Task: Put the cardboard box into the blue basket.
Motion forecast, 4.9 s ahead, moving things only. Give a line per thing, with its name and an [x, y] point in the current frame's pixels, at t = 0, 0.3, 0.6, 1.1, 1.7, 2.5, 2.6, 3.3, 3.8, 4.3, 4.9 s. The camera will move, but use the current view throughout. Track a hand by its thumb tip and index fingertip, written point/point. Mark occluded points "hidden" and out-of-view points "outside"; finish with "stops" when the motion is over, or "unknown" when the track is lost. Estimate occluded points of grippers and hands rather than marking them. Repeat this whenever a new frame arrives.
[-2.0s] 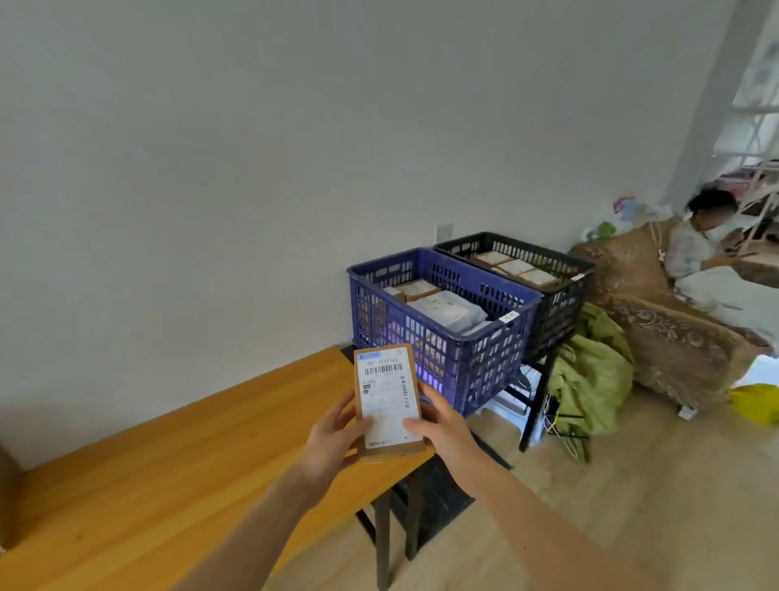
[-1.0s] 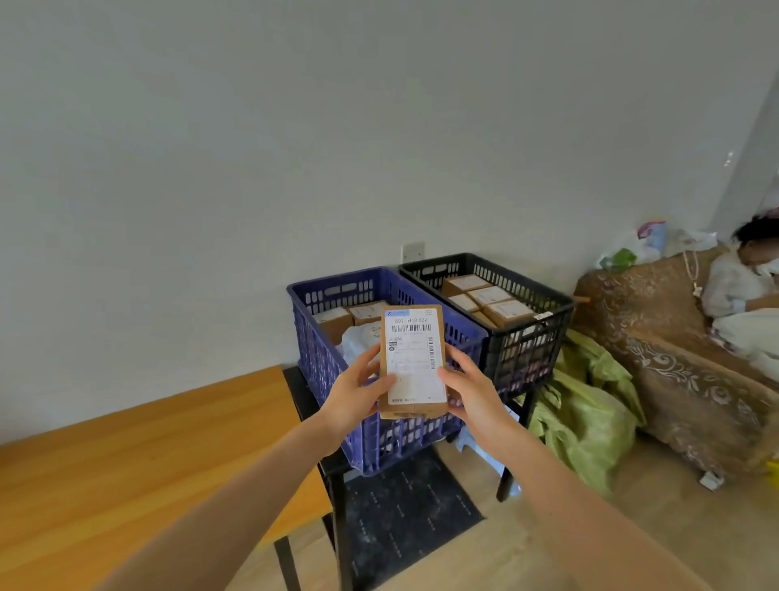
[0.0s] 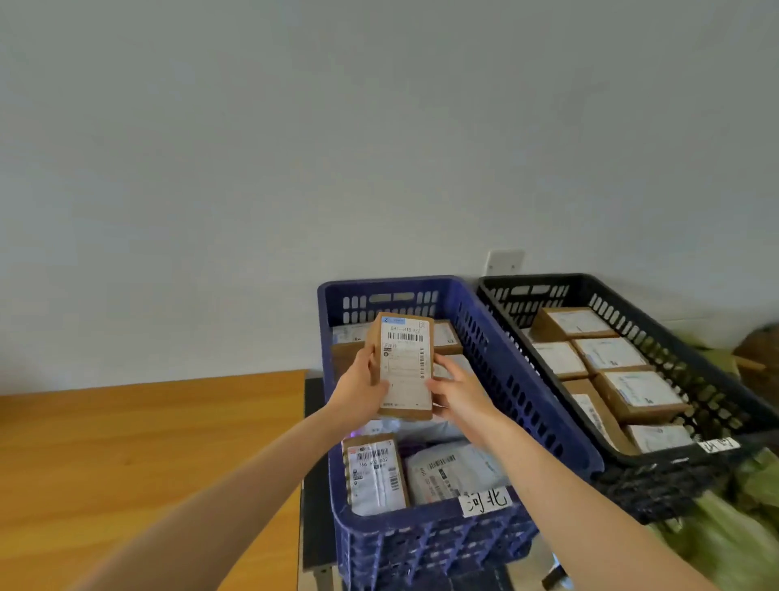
narrow cardboard box with blue-marked white label: [403, 366] [385, 364] [375, 378] [370, 385] [363, 387] [369, 386] [368, 390] [374, 381] [371, 390] [369, 397] [366, 384]
left hand: [384, 382]/[374, 342] [371, 374]/[362, 340] [371, 385]/[346, 343] [399, 392]/[353, 358] [390, 396]/[376, 358] [392, 389]/[367, 346] [398, 389]/[375, 354] [398, 398]/[387, 351] [389, 385]/[374, 360] [389, 391]/[372, 364] [380, 372]/[375, 342]
right hand: [425, 381]/[426, 354] [405, 377]/[401, 359] [397, 384]/[390, 369] [392, 382]/[387, 374] [395, 403]/[385, 387] [396, 400]/[387, 389] [395, 400]/[387, 389] [397, 404]/[389, 385] [402, 397]/[396, 365] [407, 402]/[393, 374] [388, 347]/[390, 323]

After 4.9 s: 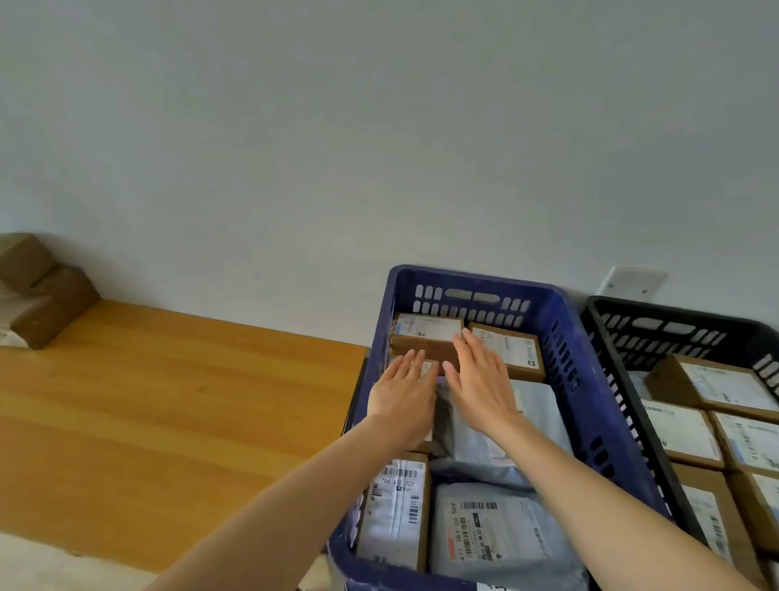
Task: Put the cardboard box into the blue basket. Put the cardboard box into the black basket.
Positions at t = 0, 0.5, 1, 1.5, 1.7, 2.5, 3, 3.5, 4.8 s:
small cardboard box with black-logo white label: [22, 260] [22, 260] [22, 260] [22, 260] [22, 260] [22, 260] [19, 264] [8, 233] outside
left hand: [430, 384]/[433, 348] [207, 346]/[214, 303] outside outside outside outside outside outside outside
right hand: [447, 358]/[457, 330] [278, 316]/[304, 291] [22, 325]/[56, 301] outside/[15, 263] outside/[11, 264] outside/[13, 238] outside/[13, 240] outside/[10, 239] outside

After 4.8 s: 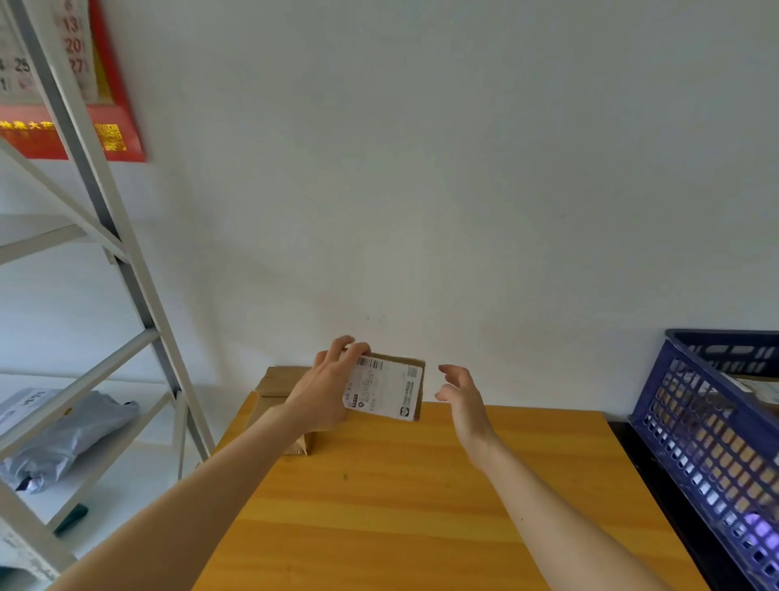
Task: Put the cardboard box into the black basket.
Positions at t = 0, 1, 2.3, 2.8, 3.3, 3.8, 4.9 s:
small cardboard box with black-logo white label: [383, 386] [351, 397] outside outside outside outside outside
left hand: [352, 401]/[371, 345] [326, 394]/[327, 382] outside/[685, 532] outside outside outside outside
right hand: [432, 387]/[435, 365] [360, 400]/[372, 376] outside outside outside outside outside

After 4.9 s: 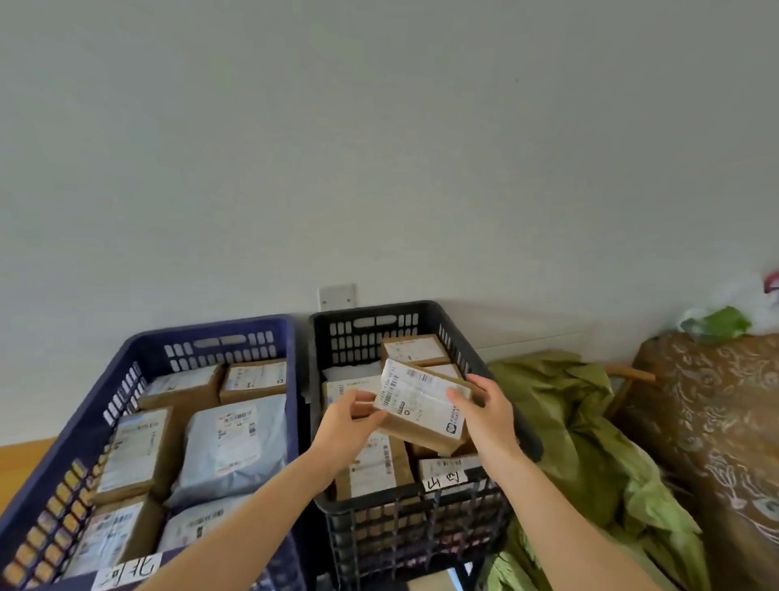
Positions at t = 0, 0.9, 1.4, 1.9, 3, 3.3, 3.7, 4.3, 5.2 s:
small cardboard box with black-logo white label: [422, 406] [375, 332] [364, 350] [360, 363] [356, 376] [356, 376] [358, 370] [358, 370] hidden
left hand: [384, 410]/[379, 397] [355, 333]/[346, 321] [346, 349]/[338, 346] [351, 364]/[324, 344] [364, 373]/[354, 360] [364, 374]/[353, 361] [361, 348]/[353, 332] [161, 370]/[149, 343] outside
right hand: [449, 390]/[467, 371] [396, 325]/[405, 306] [383, 342]/[388, 327] [374, 355]/[373, 337] [376, 369]/[374, 354] [377, 367]/[374, 354] [376, 345]/[376, 335] [213, 360]/[210, 346] outside

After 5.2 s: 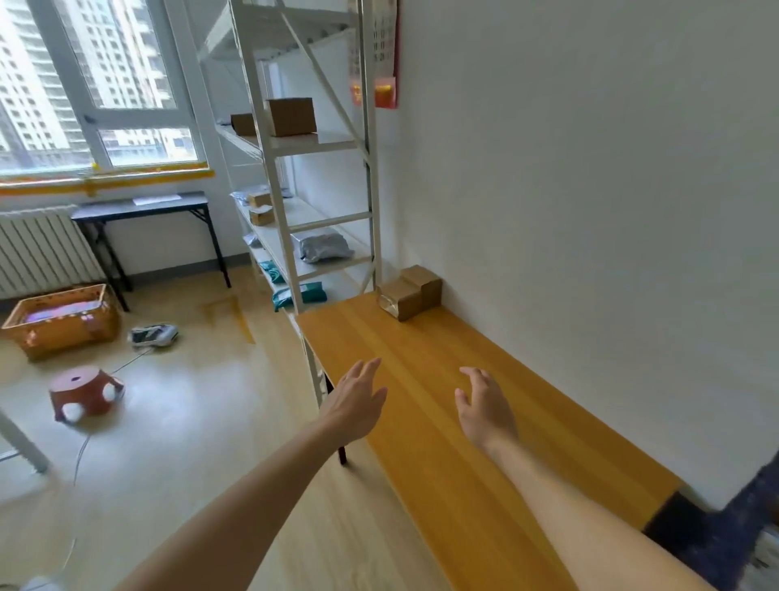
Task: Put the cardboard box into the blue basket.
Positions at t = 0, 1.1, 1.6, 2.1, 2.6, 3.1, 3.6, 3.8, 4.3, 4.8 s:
wide taped cardboard box with red-marked white label: [400, 300] [400, 300] [400, 300] [397, 296] [382, 276] [381, 267] [381, 262] [384, 257] [385, 258] [392, 269]
left hand: [387, 383]/[378, 352] [356, 288]/[357, 281] [371, 286]/[370, 282] [376, 285]/[379, 283] [368, 254]/[373, 257] [365, 236]/[371, 239] [364, 240]/[378, 228] [367, 237]/[378, 229] [365, 257]/[371, 246] [370, 256]/[383, 250]
right hand: [459, 385]/[461, 366] [389, 311]/[397, 306] [390, 307]/[406, 301] [388, 301]/[409, 304] [363, 282]/[390, 272] [378, 260]/[393, 263] [373, 254]/[382, 259] [372, 252]/[382, 259] [365, 253]/[376, 251] [372, 265]/[391, 261]

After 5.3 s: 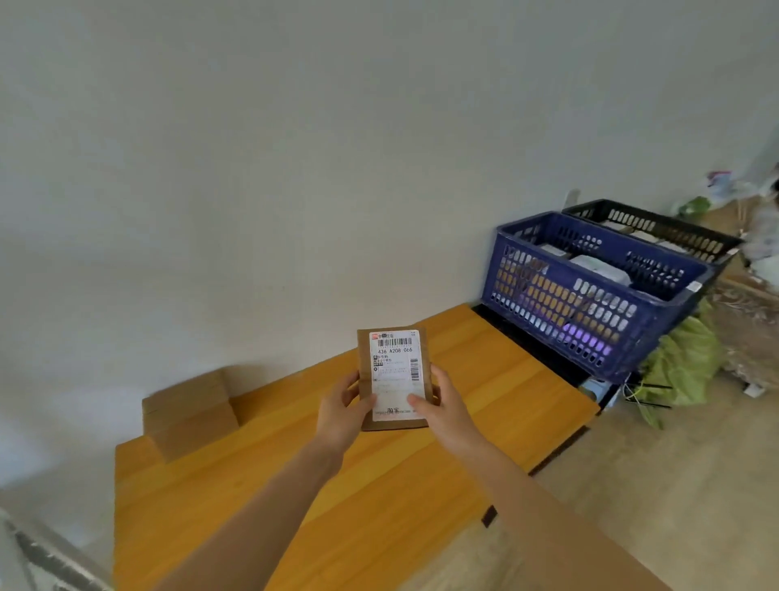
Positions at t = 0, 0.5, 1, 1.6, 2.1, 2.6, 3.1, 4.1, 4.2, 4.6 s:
wide taped cardboard box with red-marked white label: [394, 378] [597, 389] [756, 395] outside [739, 240] [681, 242] [651, 274] [652, 284] [653, 283] [659, 280]
left hand: [371, 392]/[364, 367] [576, 400]/[547, 363] [739, 404]/[698, 368] [770, 297]/[730, 261] [730, 241]/[707, 216] [674, 246]/[654, 243] [652, 276]/[624, 274] [657, 296]/[632, 291] [658, 294]/[633, 290] [654, 284]/[635, 285]
right hand: [410, 396]/[420, 362] [611, 409]/[622, 370] [765, 418]/[772, 376] outside [749, 254]/[754, 227] [689, 239]/[684, 219] [643, 266]/[629, 258] [654, 286]/[628, 270] [654, 286]/[629, 270] [656, 275]/[635, 263]

